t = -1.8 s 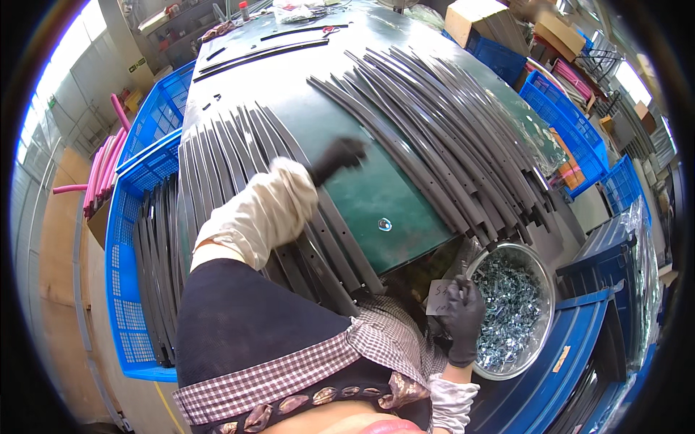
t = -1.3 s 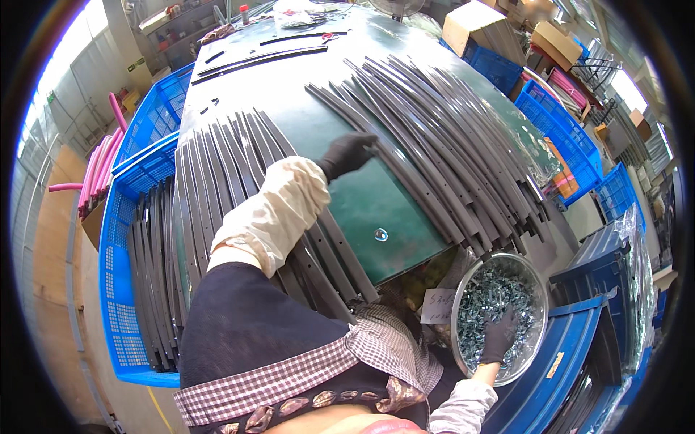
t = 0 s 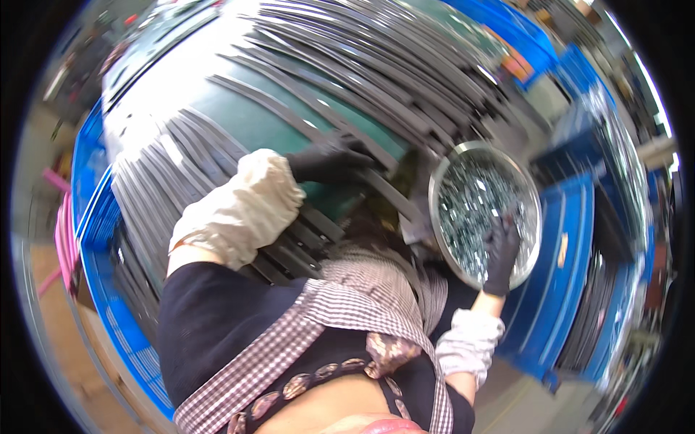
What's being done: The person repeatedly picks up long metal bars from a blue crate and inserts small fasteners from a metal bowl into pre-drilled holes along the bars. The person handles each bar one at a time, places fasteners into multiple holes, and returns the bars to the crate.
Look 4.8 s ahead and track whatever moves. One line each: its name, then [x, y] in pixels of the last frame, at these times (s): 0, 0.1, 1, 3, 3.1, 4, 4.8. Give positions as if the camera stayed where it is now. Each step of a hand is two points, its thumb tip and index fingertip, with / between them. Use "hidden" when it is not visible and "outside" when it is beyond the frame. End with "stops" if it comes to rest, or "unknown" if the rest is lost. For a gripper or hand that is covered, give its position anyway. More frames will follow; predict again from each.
long dark metal bar: [313, 132] [325, 139] [326, 142] [329, 153] [329, 154] [323, 149] [320, 147]
thin metal hand tool: hidden [510, 219] [443, 247] [410, 233] [409, 232] [409, 242] [418, 244]
left hand: [358, 181]/[371, 164] [360, 180]/[370, 164] [356, 174]/[365, 161] [371, 219]/[391, 209] [371, 219]/[390, 209] [374, 217]/[399, 201] [373, 214]/[399, 207]
right hand: [496, 219]/[500, 212] [488, 226]/[489, 222] [424, 255]/[420, 244] [397, 238]/[396, 227] [397, 238]/[396, 227] [413, 249]/[412, 247] [425, 258]/[428, 252]

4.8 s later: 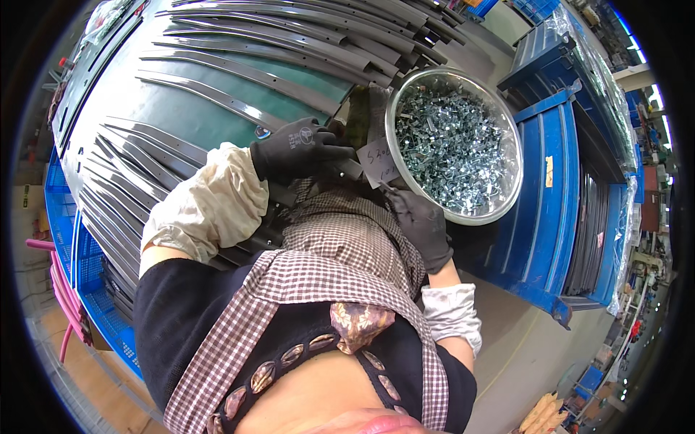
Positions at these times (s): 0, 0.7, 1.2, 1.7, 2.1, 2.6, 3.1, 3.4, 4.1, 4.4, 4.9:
long dark metal bar: [252, 115] [197, 154] [212, 163] [209, 157] [209, 157] hidden hidden hidden hidden hidden hidden
thin metal hand tool: [384, 188] [367, 222] [375, 243] [388, 264] [443, 230] hidden hidden hidden hidden hidden hidden
small shiny metal fastener: hidden hidden hidden hidden [401, 160] [401, 160] [401, 160] [392, 163] [428, 191] [519, 162] hidden
left hand: [327, 167]/[353, 153] [265, 219]/[279, 198] [258, 231]/[265, 224] [258, 226]/[264, 216] [280, 204]/[284, 188] [391, 171]/[395, 170] [381, 178]/[376, 172] [383, 175]/[375, 169] [403, 192]/[399, 202] [473, 160]/[463, 178] [479, 98]/[467, 93]
right hand: [396, 201]/[398, 194] [372, 236]/[374, 232] [378, 261]/[383, 248] [389, 274]/[391, 267] [442, 245]/[446, 242] [409, 293]/[408, 295] [393, 307]/[388, 312] [388, 311]/[383, 318] [390, 305]/[385, 314] [400, 302]/[395, 310] [402, 270]/[396, 276]

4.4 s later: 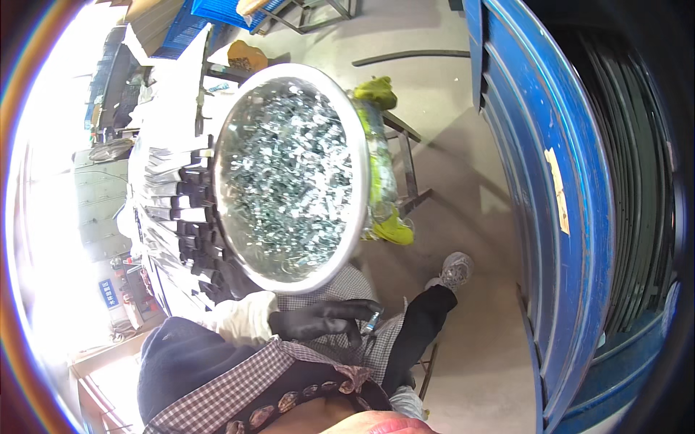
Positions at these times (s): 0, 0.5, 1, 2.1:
left hand: [335, 316]/[363, 314] [268, 267]/[277, 242] [297, 329]/[298, 316] [296, 324]/[295, 321]
right hand: [422, 375]/[423, 379] [423, 342]/[423, 346] [461, 304]/[460, 306] [507, 268]/[505, 268]

